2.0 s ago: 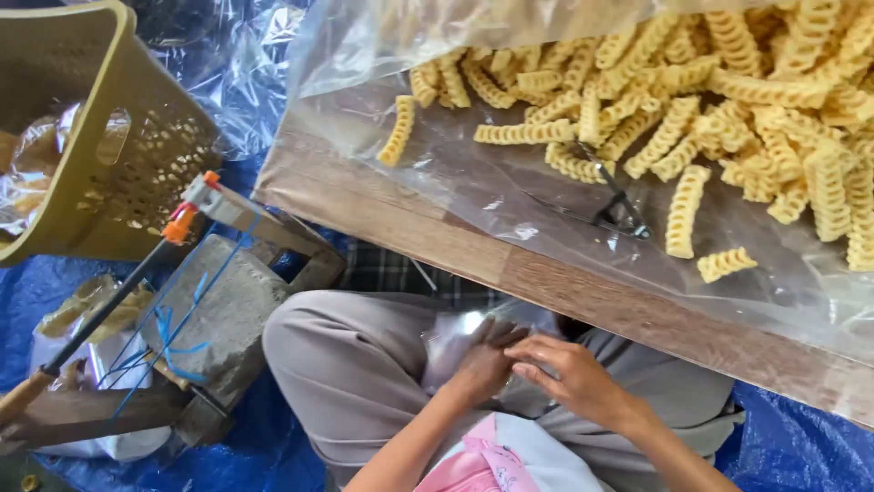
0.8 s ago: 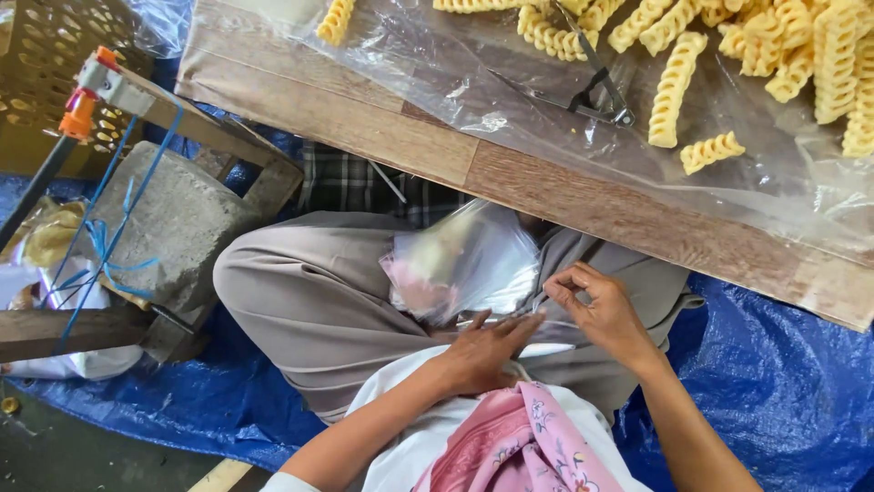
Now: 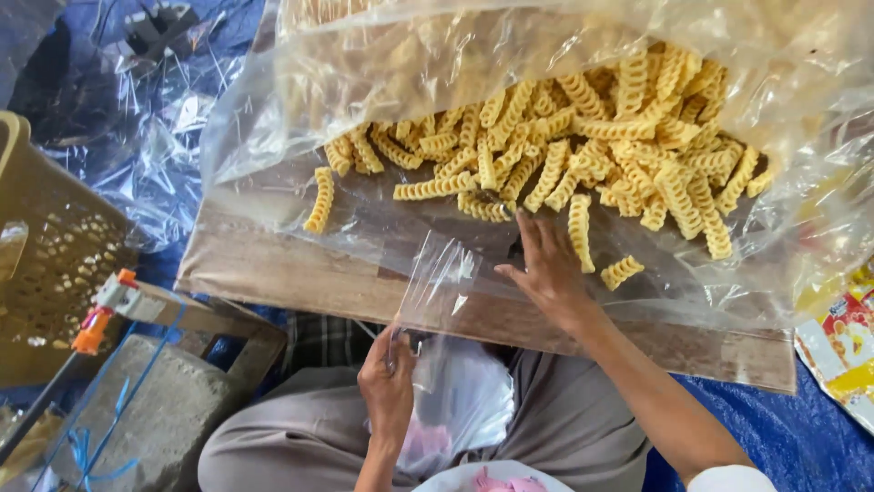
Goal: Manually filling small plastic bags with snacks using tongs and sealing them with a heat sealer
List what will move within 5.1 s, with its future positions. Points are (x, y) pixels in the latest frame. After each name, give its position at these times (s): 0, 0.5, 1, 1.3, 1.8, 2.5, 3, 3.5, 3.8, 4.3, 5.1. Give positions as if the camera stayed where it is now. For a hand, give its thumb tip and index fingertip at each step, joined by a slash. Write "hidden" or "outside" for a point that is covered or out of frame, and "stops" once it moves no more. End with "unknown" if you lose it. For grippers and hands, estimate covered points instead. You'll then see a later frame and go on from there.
metal tongs: (511, 225) (572, 225) (537, 154) (577, 146) (507, 183) (547, 101) (576, 56) (541, 47) (531, 96) (485, 228) (484, 225)
small clear plastic snack bag: (430, 290) (404, 293) (436, 249) (470, 235) (422, 253) (470, 194) (493, 158) (508, 158) (510, 195) (445, 386) (448, 293)
left hand: (410, 345)/(402, 322) (377, 325)/(386, 328) (414, 265)/(421, 267) (444, 250)/(451, 252) (397, 272)/(404, 270) (465, 185)/(475, 187) (463, 170)/(477, 170) (469, 170)/(490, 157) (437, 189)/(489, 190) (440, 397)/(451, 354) (447, 350)/(451, 273)
right hand: (499, 266)/(519, 208) (581, 233)/(577, 249) (538, 154)/(536, 173) (588, 162)/(580, 184) (514, 215)/(512, 210) (565, 155)/(562, 140) (601, 96)/(592, 98) (575, 93)/(564, 74) (572, 147)/(559, 107) (495, 247)/(483, 213) (552, 198)/(500, 205)

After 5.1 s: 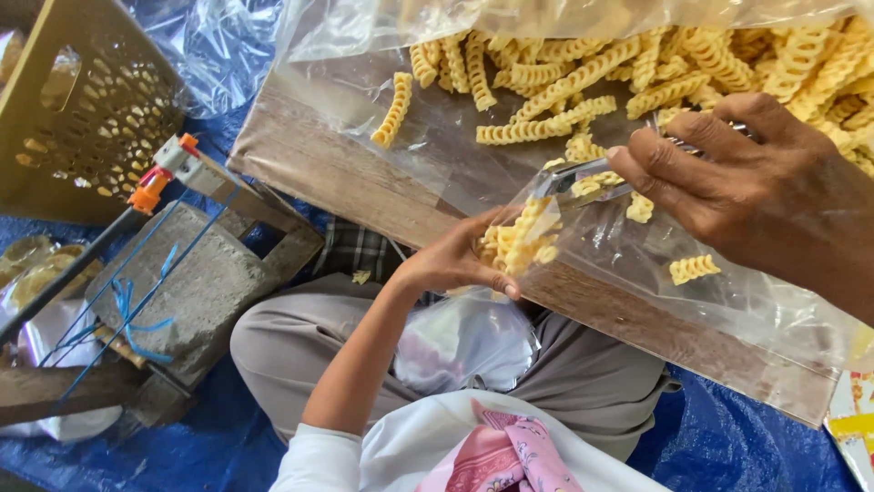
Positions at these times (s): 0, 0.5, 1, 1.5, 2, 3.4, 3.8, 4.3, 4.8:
metal tongs: (601, 175) (632, 149) (637, 130) stops
small clear plastic snack bag: (522, 239) (540, 150) (554, 285) (504, 364) (470, 373) (265, 330) (218, 340) (218, 306) (211, 301)
left hand: (511, 298)/(526, 218) (545, 196)/(537, 119) (545, 324)/(558, 265) (504, 394)/(509, 365) (486, 418)/(471, 353) (164, 325)/(190, 304) (172, 351)/(138, 328) (136, 309)/(141, 325) (131, 310)/(124, 339)
right hand: (691, 162)/(630, 156) (629, 161)/(660, 137) (575, 192)/(577, 168) (510, 298)/(508, 288) (440, 281)/(451, 303) (253, 240)/(259, 255) (244, 288)/(215, 268) (201, 237)/(217, 237) (207, 230)/(215, 230)

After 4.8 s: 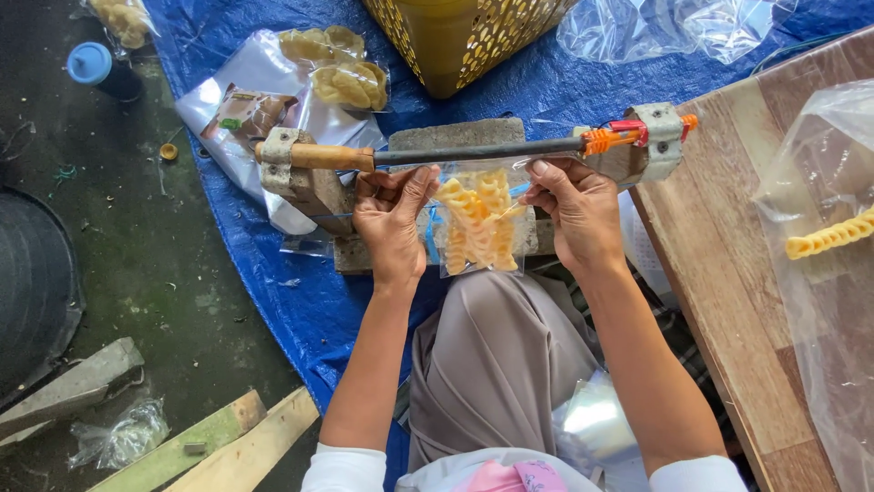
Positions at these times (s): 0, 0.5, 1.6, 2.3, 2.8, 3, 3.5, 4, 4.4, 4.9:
small clear plastic snack bag: (481, 219) (559, 190) hidden hidden hidden hidden hidden hidden hidden hidden
small clear plastic snack bag: hidden hidden (692, 482) (694, 353) (717, 424) (749, 430) (781, 396) (782, 398) (807, 417) (825, 388)
left hand: (424, 169)/(395, 185) (487, 273)/(496, 264) (665, 477)/(677, 437) (660, 345)/(661, 348) (690, 387)/(691, 394) (725, 391)/(719, 395) (776, 374)/(765, 376) (785, 373)/(774, 378) (834, 395)/(829, 410) (804, 382)/(797, 387)
right hand: (538, 164)/(536, 167) (711, 115)/(707, 109) outside outside outside outside outside outside outside outside

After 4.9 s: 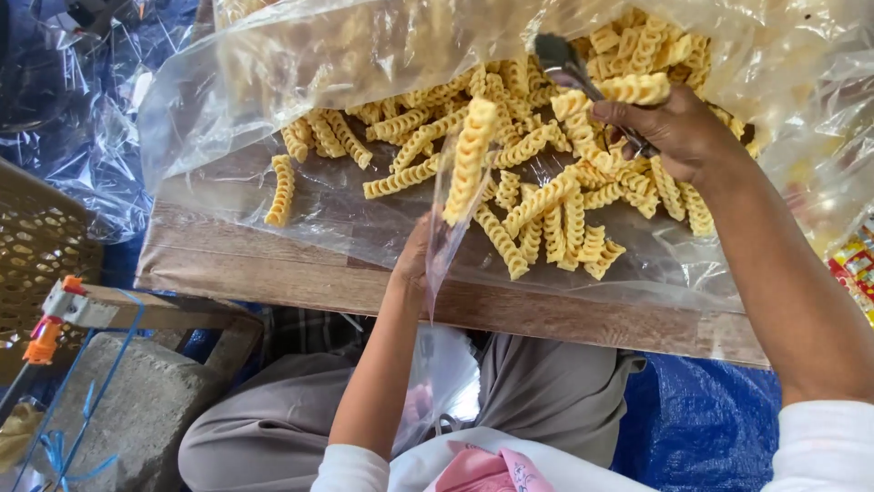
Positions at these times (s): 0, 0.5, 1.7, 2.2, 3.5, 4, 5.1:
metal tongs: (587, 89) (649, 256) (556, 225) (625, 207) (461, 137) (474, 360) (507, 232)
small clear plastic snack bag: (457, 198) (470, 451) (478, 234) (430, 224) (445, 230) (467, 421) (482, 412)
left hand: (439, 215)/(458, 211) (436, 453)/(461, 412) (468, 262)/(455, 214) (439, 266)/(420, 275) (442, 267)/(425, 222) (448, 445)/(472, 390) (482, 491)/(492, 449)
right hand: (600, 116)/(607, 110) (656, 272)/(672, 238) (619, 216)/(568, 200) (632, 229)/(651, 181) (526, 104)/(486, 94) (560, 320)/(479, 356) (534, 260)/(529, 219)

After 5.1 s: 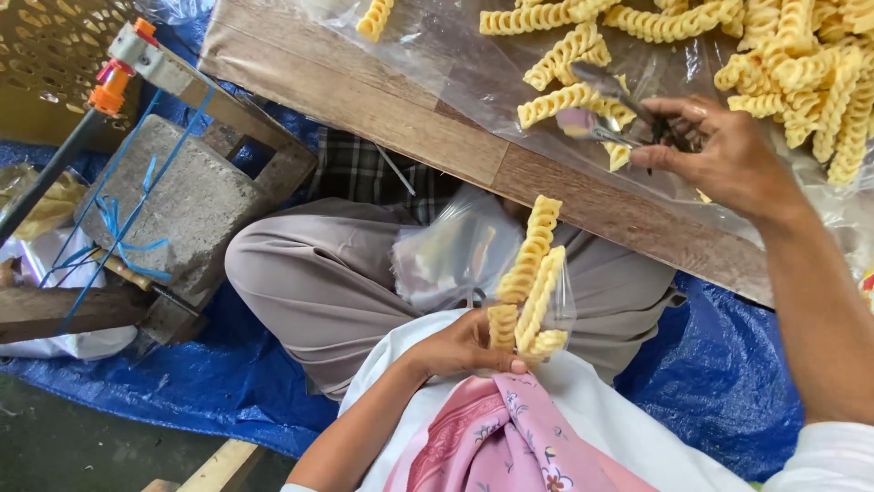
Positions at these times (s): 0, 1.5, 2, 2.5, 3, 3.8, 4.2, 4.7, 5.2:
metal tongs: (621, 120) (657, 218) (785, 195) (811, 119) (834, 62) (672, 97) stops
small clear plastic snack bag: (530, 303) (550, 311) (516, 330) (563, 242) (548, 149) (467, 192) (381, 181) (263, 209) (124, 256)
left hand: (516, 371)/(529, 339) (525, 311)/(560, 264) (508, 376)/(537, 306) (551, 306)/(562, 260) (540, 216)/(537, 140) (432, 109)/(436, 92) (291, 135)/(325, 133) (164, 192)/(178, 172) (87, 286)/(72, 280)
right hand: (641, 159)/(644, 115) (700, 238)/(672, 217) (832, 196)/(819, 169) outside (806, 126)/outside (474, 101)/(476, 97) (401, 81)/(409, 109) (278, 106)/(262, 98) (143, 209)/(152, 206)

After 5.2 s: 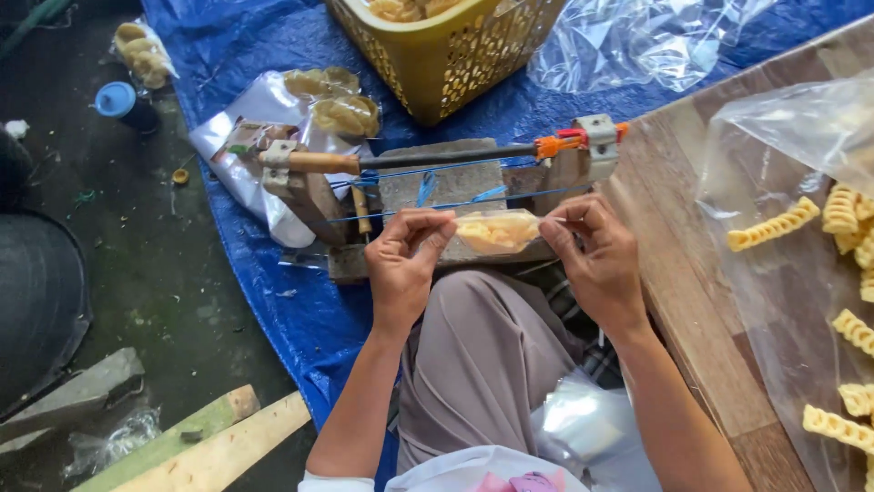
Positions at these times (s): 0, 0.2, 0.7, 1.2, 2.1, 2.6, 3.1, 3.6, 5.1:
small clear plastic snack bag: (496, 232) (461, 245) (445, 222) (461, 268) hidden hidden hidden hidden hidden
small clear plastic snack bag: hidden hidden hidden hidden (624, 429) (650, 454) (678, 485) (720, 423) (846, 438)
left hand: (453, 226)/(451, 215) (410, 190)/(389, 208) (395, 178)/(377, 197) (396, 217)/(382, 236) (596, 484)/(613, 472) (610, 487)/(613, 479) outside/(677, 462) (680, 422)/(692, 406) outside/(857, 424)
right hand: (545, 221)/(546, 221) (506, 188)/(513, 198) (497, 170)/(498, 170) (520, 238)/(518, 244) (689, 481)/(673, 468) outside outside outside outside

